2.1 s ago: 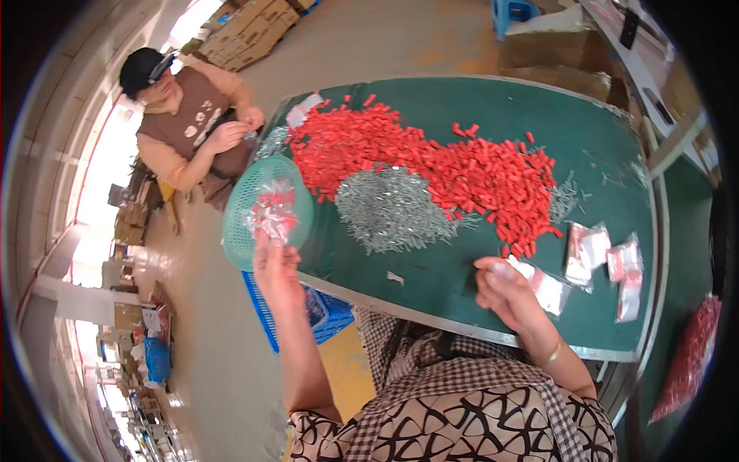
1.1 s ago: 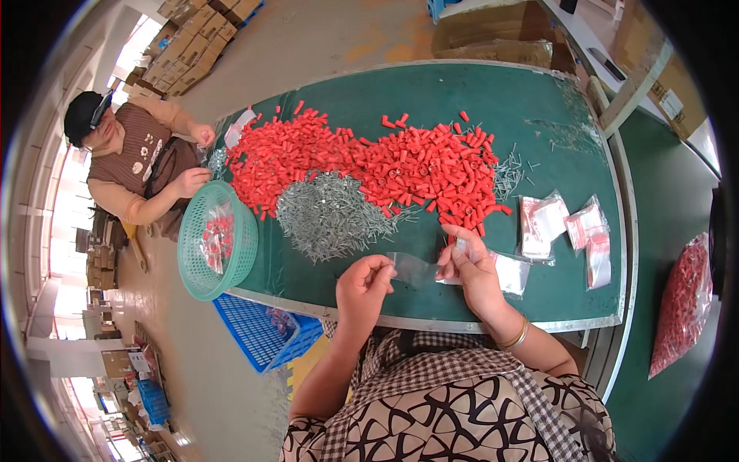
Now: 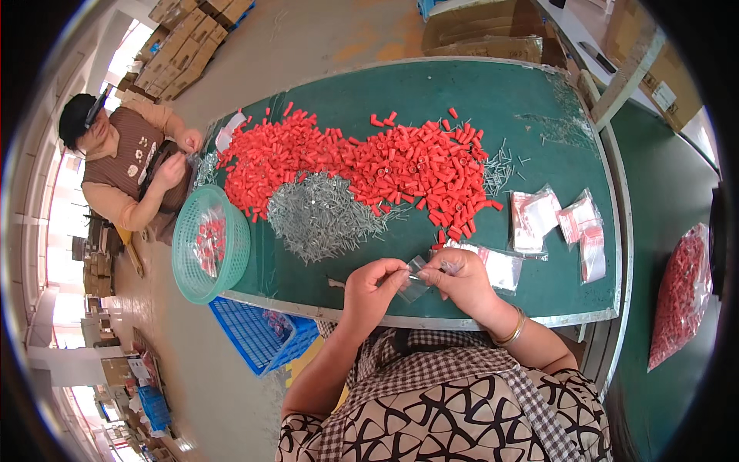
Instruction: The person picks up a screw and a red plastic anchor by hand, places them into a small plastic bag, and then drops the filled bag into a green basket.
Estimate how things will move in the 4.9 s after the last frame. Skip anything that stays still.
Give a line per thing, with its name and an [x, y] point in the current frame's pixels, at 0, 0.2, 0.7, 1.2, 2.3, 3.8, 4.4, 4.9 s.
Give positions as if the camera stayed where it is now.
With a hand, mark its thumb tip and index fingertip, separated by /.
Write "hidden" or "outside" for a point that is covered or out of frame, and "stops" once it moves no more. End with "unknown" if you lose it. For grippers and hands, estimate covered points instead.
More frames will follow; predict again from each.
bunch of empty clear zip bags: [448, 268] [446, 269] [450, 265] [450, 270] [458, 272] [444, 273] [443, 277] [437, 296]
small clear zip bag: [413, 282] [412, 282] [408, 281] [407, 281] [428, 265] [425, 247] [418, 267] [417, 290]
right hand: [421, 274]/[424, 279] [416, 274]/[425, 281] [423, 270]/[419, 276] [423, 274]/[418, 272] [428, 275]/[435, 276] [428, 272]/[434, 268] [427, 276]/[432, 273] [419, 308]/[408, 272]

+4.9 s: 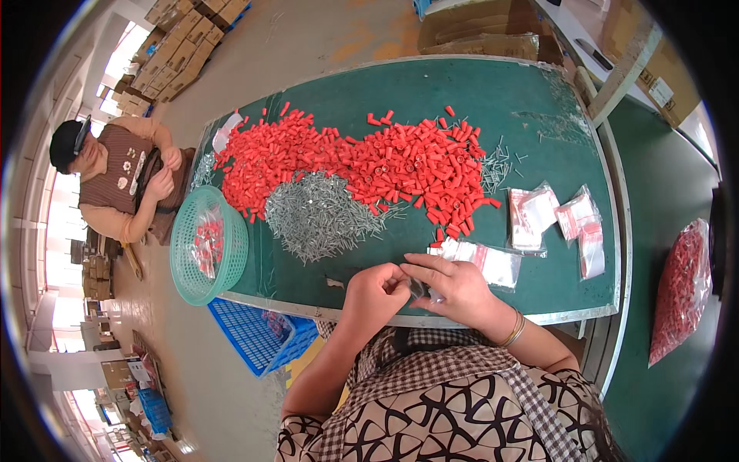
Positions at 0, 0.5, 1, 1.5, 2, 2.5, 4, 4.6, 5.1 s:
bunch of empty clear zip bags: [436, 295] [445, 288] [446, 282] [444, 284] [447, 280] [446, 277] [461, 270] [478, 274] [473, 271]
small clear zip bag: [417, 289] [424, 288] [424, 283] [422, 285] [424, 281] [424, 277] [435, 270] [455, 274] [452, 271]
small silver screw: hidden hidden hidden hidden [369, 250] hidden [405, 253] hidden hidden
left hand: [403, 283]/[402, 282] [409, 284]/[407, 284] [373, 243]/[372, 230] [373, 234]/[373, 230] [374, 235]/[371, 231] [373, 234]/[373, 232] [406, 260]/[407, 252] [393, 232]/[388, 231] [434, 273]/[442, 264]
right hand: [419, 306]/[408, 270] [419, 309]/[415, 274] [419, 307]/[415, 273] [417, 309]/[414, 277] [419, 303]/[415, 274] [420, 299]/[415, 270] [429, 291]/[424, 258] [445, 302]/[443, 262] [440, 292]/[443, 254]

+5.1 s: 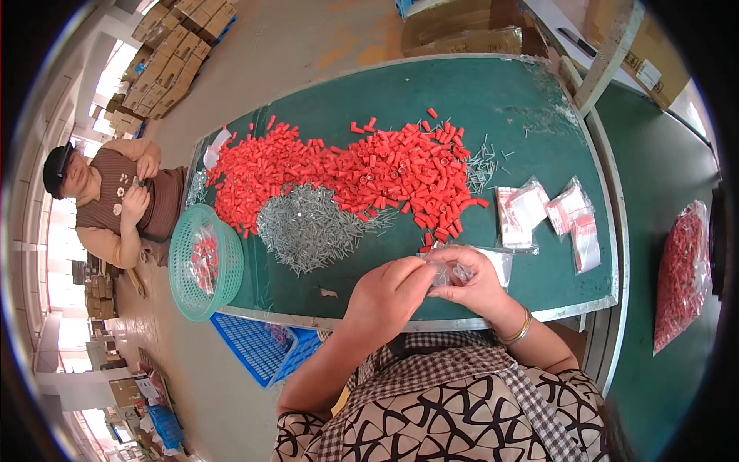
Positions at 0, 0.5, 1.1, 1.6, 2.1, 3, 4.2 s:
bunch of empty clear zip bags: [462, 274] [497, 282] [497, 275] [497, 283] [496, 283] [476, 291] [467, 300]
small clear zip bag: [441, 275] [473, 279] [477, 275] [471, 282] [477, 280] [461, 286] [431, 300]
red plastic anchor: hidden hidden [437, 248] [469, 284] [474, 282] hidden [431, 303]
left hand: [422, 278]/[428, 270] [420, 244]/[424, 236] [424, 251]/[430, 240] [447, 285]/[450, 262] [412, 225]/[412, 214] [454, 294]/[455, 283] [417, 301]/[415, 298]
right hand: [430, 297]/[430, 259] [463, 305]/[465, 269] [468, 298]/[467, 266] [464, 304]/[463, 269] [465, 299]/[468, 267] [450, 297]/[452, 267] [441, 301]/[441, 302]

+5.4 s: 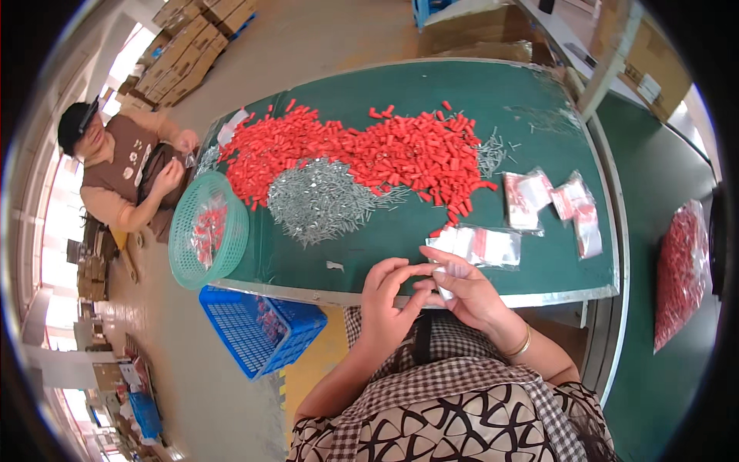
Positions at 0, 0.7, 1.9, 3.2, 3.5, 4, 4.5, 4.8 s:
bunch of empty clear zip bags: [448, 277] [466, 296] [470, 326] [455, 317] [465, 285] [492, 232] [427, 265] [480, 233]
small clear zip bag: hidden hidden hidden hidden [424, 297] [439, 257] [411, 262] [455, 234]
left hand: [421, 290]/[415, 268] [451, 328]/[447, 306] [457, 333]/[457, 318] [431, 314]/[431, 309] [408, 298]/[412, 292] [414, 269]/[416, 257] [407, 250]/[406, 227] [443, 245]/[434, 220]
right hand: [440, 276]/[423, 253] [467, 287]/[458, 278] [474, 299]/[450, 294] [461, 303]/[447, 298] [466, 277]/[452, 274] [491, 214]/[489, 230] [426, 265]/[414, 245] [460, 233]/[456, 227]

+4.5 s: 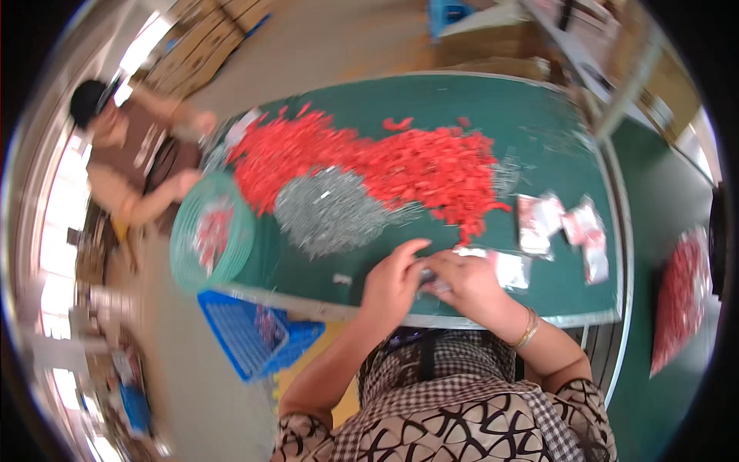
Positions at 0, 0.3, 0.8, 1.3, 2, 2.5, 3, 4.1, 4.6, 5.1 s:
bunch of empty clear zip bags: [440, 283] [494, 255] [487, 258] [497, 267] [477, 281] [473, 287] [477, 283] [457, 306] [462, 297] [465, 294]
small clear zip bag: [425, 278] [470, 254] [466, 271] [468, 262] [439, 295] [440, 297] [438, 292] [433, 288] [441, 295] [445, 290]
left hand: [422, 266]/[423, 242] [458, 264]/[451, 238] [446, 266]/[444, 264] [446, 274]/[443, 272] [431, 282]/[431, 277] [436, 285]/[438, 282] [435, 281]/[434, 272] [422, 290]/[419, 291] [430, 298]/[426, 297] [403, 235]/[402, 223]
right hand: [439, 283]/[429, 261] [475, 253]/[471, 246] [473, 258]/[476, 259] [476, 270]/[479, 268] [457, 279]/[448, 283] [444, 292]/[451, 295] [452, 289]/[451, 294] [439, 314]/[436, 274] stops

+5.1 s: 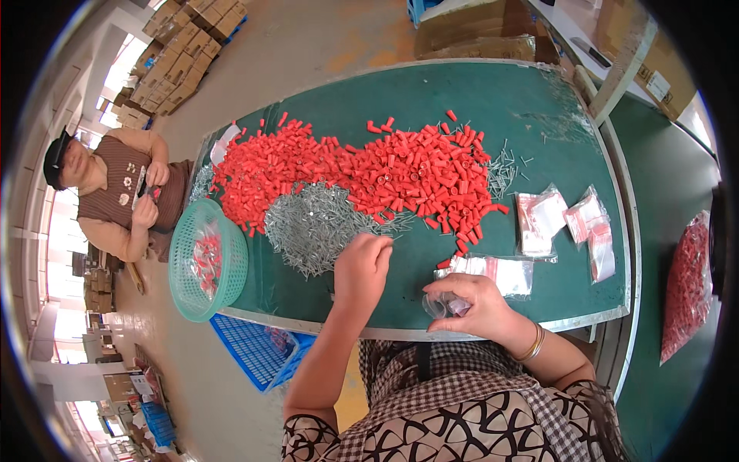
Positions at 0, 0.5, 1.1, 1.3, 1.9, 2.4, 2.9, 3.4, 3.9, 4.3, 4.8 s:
bunch of empty clear zip bags: [458, 306] [456, 309] [459, 297] [460, 296] [463, 300] [474, 317] [466, 332] [468, 317] [472, 298] stops
small clear zip bag: [436, 305] [434, 308] [439, 294] [440, 296] [440, 298] [450, 313] [441, 328] [444, 313] [449, 291] stops
left hand: [389, 250]/[386, 238] [383, 233]/[384, 229] [404, 280]/[406, 273] [418, 292]/[419, 286] [416, 295]/[421, 286] [377, 271]/[378, 258] [432, 255]/[432, 248] [435, 233]/[442, 225] [411, 271]/[412, 255] [428, 224]/[429, 216] [431, 298]/[438, 275]
right hand: [432, 331]/[429, 292] [432, 333]/[428, 296] [432, 322]/[432, 281] [432, 322]/[433, 281] [434, 325]/[432, 284] [439, 335]/[444, 296] [435, 348]/[436, 310] [436, 337]/[435, 299] [438, 318]/[443, 277] [437, 315]/[441, 276] [439, 312]/[446, 272]

